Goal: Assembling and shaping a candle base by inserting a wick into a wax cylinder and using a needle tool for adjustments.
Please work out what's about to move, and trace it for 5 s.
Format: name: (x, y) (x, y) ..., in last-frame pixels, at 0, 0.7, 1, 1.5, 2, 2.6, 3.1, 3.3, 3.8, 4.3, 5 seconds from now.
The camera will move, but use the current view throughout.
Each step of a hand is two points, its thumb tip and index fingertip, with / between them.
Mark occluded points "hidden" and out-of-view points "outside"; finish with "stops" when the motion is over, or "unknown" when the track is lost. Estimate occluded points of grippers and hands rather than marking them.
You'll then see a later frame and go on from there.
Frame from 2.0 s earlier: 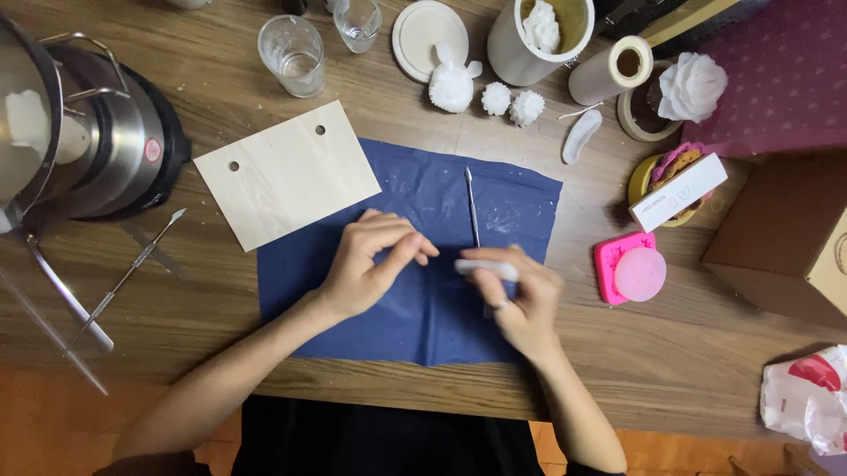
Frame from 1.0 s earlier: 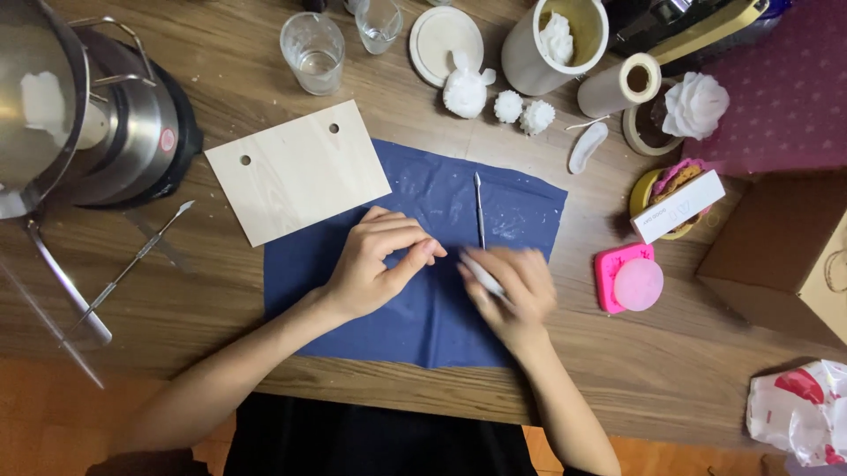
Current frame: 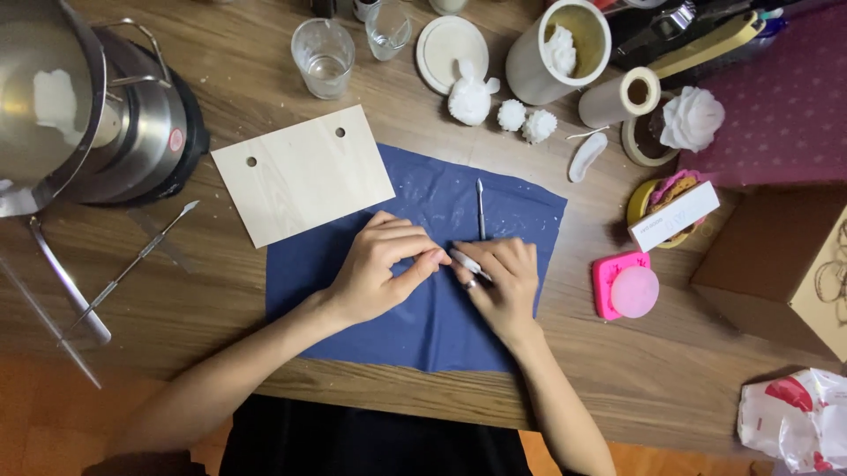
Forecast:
white wax candle piece with wick: (467, 262) (472, 272) (475, 271) (474, 269) (475, 279) (472, 289) (529, 305) (474, 277) (481, 287) (460, 269) (443, 275)
left hand: (447, 249)/(441, 270) (442, 251)/(437, 271) (444, 256)/(438, 271) (446, 255)/(442, 268) (466, 329)/(480, 257) (461, 294)/(471, 283) (440, 249)/(450, 252) (446, 253)/(453, 258) (446, 256)/(452, 261) (445, 257)/(450, 263) (452, 281)/(452, 271)
right hand: (456, 258)/(456, 248) (461, 277)/(459, 255) (459, 272)/(460, 256) (458, 269)/(459, 250) (472, 300)/(462, 276) (472, 284)/(453, 295) (500, 301)/(513, 284) (457, 272)/(462, 261) (462, 288)/(465, 271) (448, 262)/(449, 249) (427, 287)/(429, 269)

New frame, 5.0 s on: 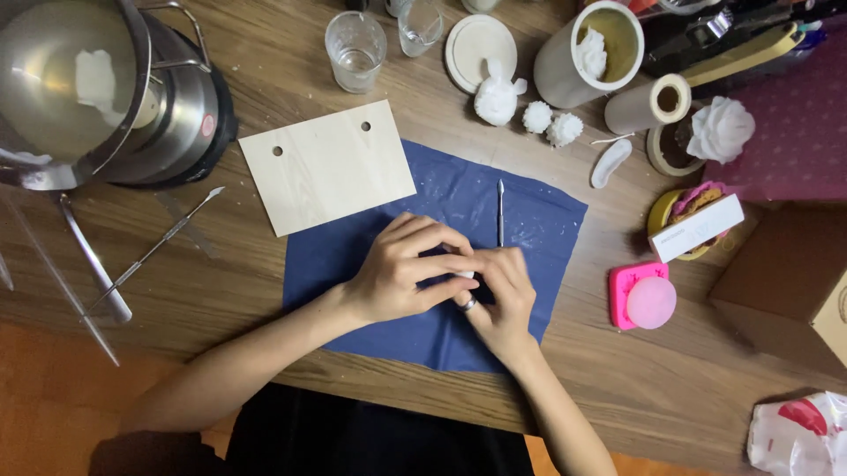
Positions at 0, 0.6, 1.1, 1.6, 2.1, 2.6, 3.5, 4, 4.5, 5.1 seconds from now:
white wax candle piece with wick: (466, 271) (509, 233) (477, 207) (482, 210) (469, 261) (475, 268) (485, 228) (467, 234) stops
left hand: (475, 278)/(476, 268) (442, 229)/(451, 196) (443, 230)/(457, 202) (450, 233)/(463, 216) (483, 296)/(492, 228) (471, 295)/(498, 242) (470, 244)/(470, 221) (454, 225)/(456, 218) (449, 232)/(454, 224) (453, 231)/(458, 225)
right hand: (449, 283)/(451, 265) (477, 233)/(494, 219) (461, 206)/(472, 200) (463, 210)/(475, 201) (459, 262)/(476, 183) (469, 274)/(463, 193) (465, 236)/(469, 218) (468, 236)/(466, 222) (473, 232)/(482, 234) (473, 239)/(477, 234)

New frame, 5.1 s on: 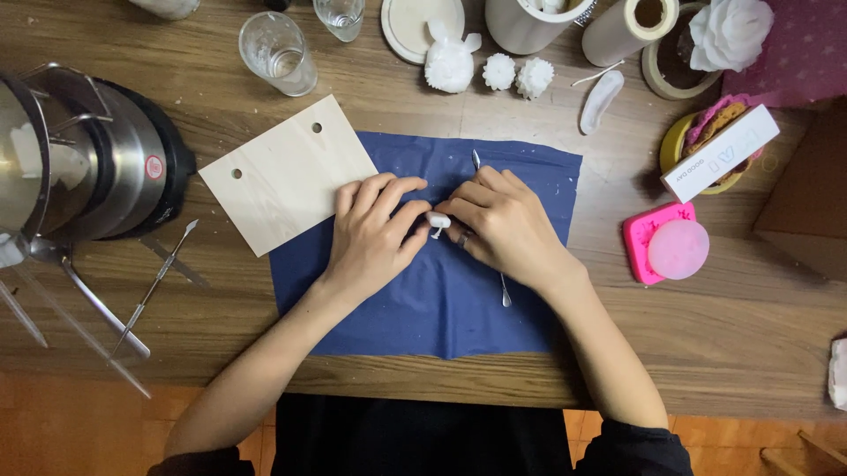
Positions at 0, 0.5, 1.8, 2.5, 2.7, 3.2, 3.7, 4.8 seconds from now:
white wax candle piece with wick: (438, 221) (441, 221) (396, 239) (400, 246) (408, 234) (400, 227) (400, 244) (417, 230)
left hand: (424, 216)/(426, 209) (430, 216)/(431, 213) (418, 249)/(421, 232) (427, 266)/(432, 255) (428, 249)/(434, 222) (420, 239)/(424, 207) (426, 256)/(424, 225) (429, 236)/(432, 209)
right hand: (445, 221)/(447, 215) (452, 225)/(449, 215) (421, 253)/(424, 240) (425, 268)/(434, 258) (456, 219)/(465, 230) (432, 242)/(439, 206) (431, 255)/(434, 233) (436, 239)/(440, 223)

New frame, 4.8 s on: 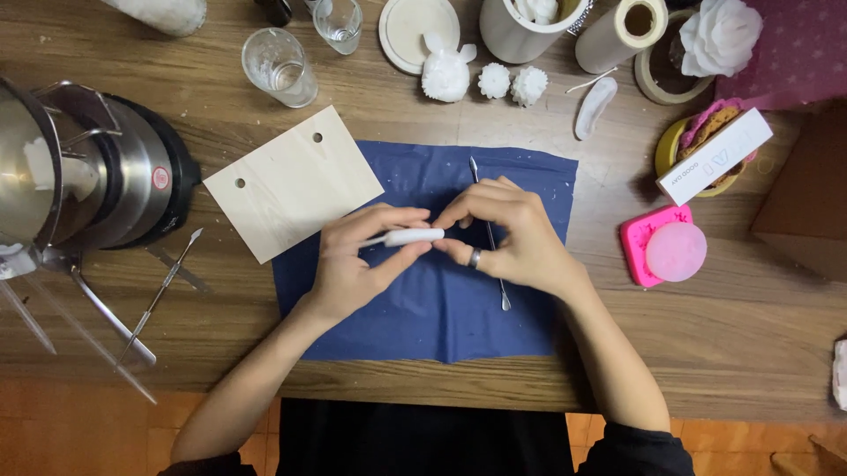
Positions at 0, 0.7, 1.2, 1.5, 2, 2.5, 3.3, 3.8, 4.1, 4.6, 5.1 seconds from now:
white wax candle piece with wick: (414, 237) (423, 229) (424, 230) (423, 231) (422, 242) (422, 244) (447, 227) (435, 222) (409, 248) (414, 267) (411, 262)
left hand: (427, 243)/(429, 216) (413, 226)/(423, 219) (413, 225)/(413, 224) (412, 227)/(414, 217) (425, 238)/(419, 225) (425, 237)/(421, 226) (434, 239)/(430, 230) (415, 229)/(412, 217) (415, 249)/(408, 229) (424, 271)/(428, 263) (413, 264)/(423, 252)
right hand: (433, 246)/(437, 230) (424, 231)/(433, 221) (428, 230)/(432, 222) (430, 235)/(433, 221) (422, 240)/(425, 234) (419, 240)/(426, 239) (451, 225)/(457, 216) (443, 232)/(448, 212) (412, 260)/(411, 243) stops

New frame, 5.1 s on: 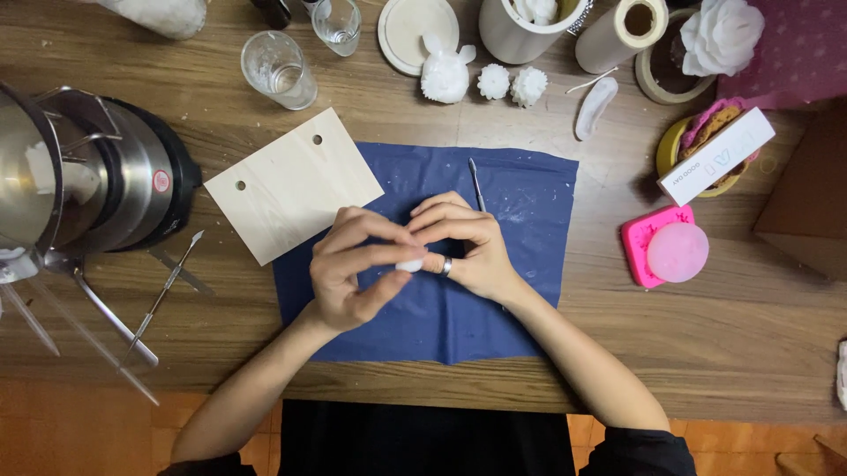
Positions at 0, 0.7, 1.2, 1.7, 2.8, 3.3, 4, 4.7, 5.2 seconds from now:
white wax candle piece with wick: (410, 264) (431, 227) (445, 227) (441, 224) (431, 213) (424, 208) (429, 218) stops
double-ended metal sculpting tool: (480, 204) (480, 204) (480, 204) (490, 246) (527, 174) (544, 178) (505, 212) (492, 199) (499, 185)
left hand: (412, 266)/(422, 255) (413, 240)/(414, 216) (438, 259)/(440, 224) (443, 245)/(446, 205) (439, 237)/(431, 185) (439, 244)/(432, 181) (422, 223)/(419, 195) (417, 215)/(414, 203) (412, 212)/(417, 198)
right hand: (408, 265)/(410, 246) (453, 226)/(454, 217) (461, 202)/(468, 177) (478, 223)/(497, 223) (522, 189)/(514, 133) (485, 187)/(493, 194) (454, 203)/(453, 204) stops

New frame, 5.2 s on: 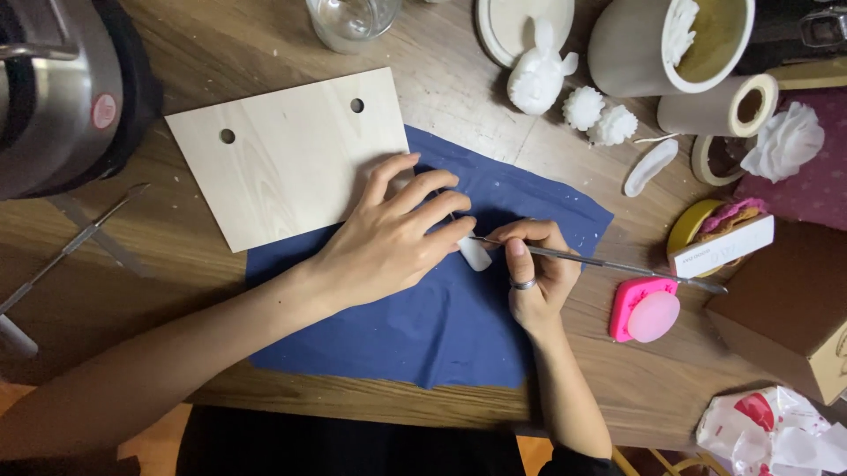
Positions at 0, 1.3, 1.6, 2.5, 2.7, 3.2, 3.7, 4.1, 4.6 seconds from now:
white wax candle piece with wick: (472, 250) (473, 251) (474, 252) (512, 293) (519, 301) (509, 306) (508, 306) (502, 305) (500, 304)
double-ended metal sculpting tool: (596, 262) (596, 269) (609, 270) (555, 339) (565, 348) (552, 359) stops
left hand: (453, 233)/(469, 223) (457, 236)/(472, 223) (458, 241)/(473, 225) (498, 298)/(498, 232) (502, 304)/(509, 275) (499, 304)/(499, 290) (497, 301)/(499, 281) (495, 306)/(494, 285) (490, 303)/(486, 288)
right hand: (512, 237)/(502, 240) (509, 238)/(498, 243) (532, 238)/(513, 239) (510, 299)/(517, 276) (520, 308)/(528, 287) (503, 317)/(510, 293) (509, 334)/(514, 295) (507, 330)/(513, 298) (512, 345)/(511, 301)

